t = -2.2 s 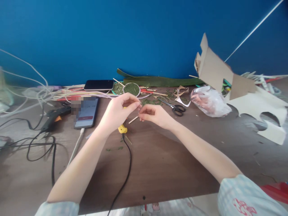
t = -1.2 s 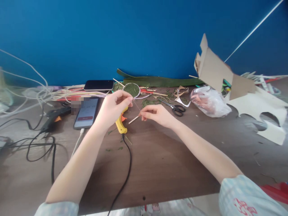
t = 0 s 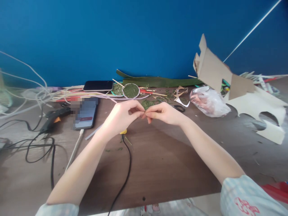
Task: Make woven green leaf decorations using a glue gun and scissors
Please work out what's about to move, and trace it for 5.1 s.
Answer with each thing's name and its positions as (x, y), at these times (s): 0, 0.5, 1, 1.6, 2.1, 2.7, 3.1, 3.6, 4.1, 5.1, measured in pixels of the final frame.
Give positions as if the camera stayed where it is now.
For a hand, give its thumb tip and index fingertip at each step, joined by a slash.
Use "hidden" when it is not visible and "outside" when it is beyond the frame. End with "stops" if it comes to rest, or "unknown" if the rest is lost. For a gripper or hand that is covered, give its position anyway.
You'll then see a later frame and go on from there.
right hand: (145, 115)/(144, 120) (146, 115)/(146, 117) (147, 115)/(145, 118) (147, 115)/(145, 118) (147, 115)/(146, 119) (146, 114)/(146, 118) (146, 112)/(147, 117) (145, 113)/(148, 115) (145, 112)/(148, 115) (146, 110)/(148, 110)

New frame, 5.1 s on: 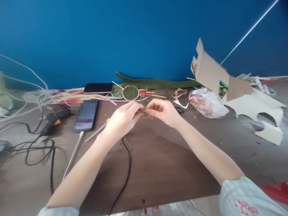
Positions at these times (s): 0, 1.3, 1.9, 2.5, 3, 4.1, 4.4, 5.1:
thin bamboo strip: (144, 110) (145, 111) (145, 112) (145, 111) (142, 106) (124, 96) (112, 97) hidden
left hand: (142, 113)/(142, 111) (142, 112)/(141, 115) (140, 114)/(141, 115) (143, 114)/(143, 112) (133, 112)/(133, 113) (105, 99)/(111, 95) (102, 103)/(111, 98) (110, 109)/(117, 107)
right hand: (145, 112)/(147, 112) (146, 113)/(148, 115) (147, 113)/(147, 113) (148, 112)/(148, 113) (153, 105)/(154, 106) (135, 96)/(136, 95) (120, 95)/(117, 98) (159, 89)/(154, 88)

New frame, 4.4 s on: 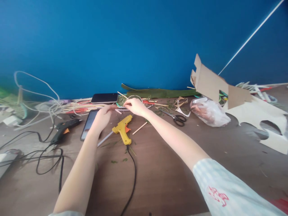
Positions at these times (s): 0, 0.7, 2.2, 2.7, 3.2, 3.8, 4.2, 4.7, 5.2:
left hand: (110, 112)/(118, 108) (117, 118)/(123, 116) (127, 115)/(131, 116) (143, 130)/(145, 131) (143, 130)/(145, 131) (143, 131)/(145, 132) (143, 130)/(145, 132) (144, 131)/(145, 131) (121, 94)/(122, 93)
right hand: (126, 105)/(124, 108) (162, 99)/(158, 98) (164, 104)/(161, 101) (149, 94)/(147, 90) (147, 91)/(146, 92) (148, 88)/(148, 86) (148, 87)/(149, 89) (147, 85)/(146, 88) (149, 87)/(148, 89)

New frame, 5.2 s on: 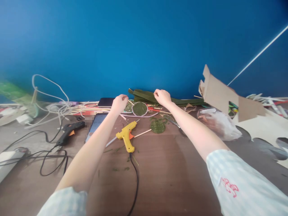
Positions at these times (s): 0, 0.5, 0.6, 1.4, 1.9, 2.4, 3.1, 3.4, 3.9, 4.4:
long green leaf: (164, 98) (164, 97) (164, 94) (204, 0) (135, 99) (114, 114) (117, 110) (127, 113) (133, 114) (137, 110)
black-handled scissors: (180, 128) (180, 128) (180, 128) (180, 128) (181, 128) (182, 128) (168, 134) (154, 124) (157, 123) (162, 120)
left hand: (128, 99)/(129, 98) (132, 97)/(134, 95) (132, 98)/(133, 97) (156, 90)/(160, 92) (146, 94)/(145, 90) (131, 109)/(129, 107) (127, 105)/(125, 106) (134, 108)/(133, 107) (137, 110)/(137, 110) (125, 104)/(126, 106)
right hand: (156, 93)/(155, 95) (159, 91)/(157, 93) (163, 87)/(160, 89) (194, 19)/(198, 15) (161, 103)/(158, 112) (188, 131)/(183, 127) (162, 144)/(163, 137) (146, 128)/(148, 128) (148, 126)/(152, 127) (153, 122)/(156, 124)

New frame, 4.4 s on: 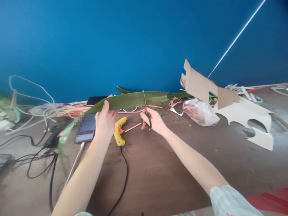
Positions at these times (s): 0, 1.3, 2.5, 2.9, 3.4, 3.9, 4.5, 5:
long green leaf: (117, 102) (109, 103) (118, 106) (112, 108) (111, 106) (119, 112) (121, 113) (128, 108)
black-handled scissors: (147, 113) (155, 107) (146, 114) (146, 113) (142, 118) (138, 122) (138, 122) (142, 118)
left hand: (109, 99)/(111, 101) (107, 102)/(104, 107) (121, 105)/(119, 107) (121, 104)/(119, 108) (118, 104)/(117, 110) (133, 112)/(131, 112) (134, 113)/(133, 116) (128, 109)/(126, 107)
right hand: (138, 115)/(142, 117) (149, 108)/(152, 113) (140, 117)/(143, 120) (140, 115)/(144, 120) (136, 122)/(139, 124) (131, 127)/(134, 127) (130, 127)/(133, 127) (135, 120)/(138, 123)

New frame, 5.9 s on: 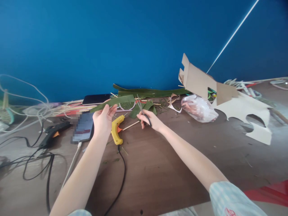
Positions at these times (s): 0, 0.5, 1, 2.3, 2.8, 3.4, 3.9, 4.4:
long green leaf: (113, 102) (124, 102) (128, 107) (138, 127) (138, 126) (137, 126) (134, 122) (136, 120)
black-handled scissors: (143, 113) (137, 119) (138, 116) (163, 110) stops
woven leaf disc with a stick handle: hidden hidden hidden (144, 120) (143, 115) (148, 118) (152, 118) (150, 120)
left hand: (110, 104)/(110, 105) (118, 105)/(118, 105) (126, 108)/(125, 109) (141, 129)/(143, 129) (139, 128)/(140, 130) (140, 129)/(142, 128) (137, 125)/(139, 126) (139, 123)/(140, 123)
right hand: (136, 116)/(141, 119) (130, 124)/(135, 125) (131, 121)/(136, 123) (150, 122)/(147, 121) (150, 114)/(142, 112) (150, 125)/(144, 113) (153, 122)/(148, 114) (145, 126)/(142, 119)

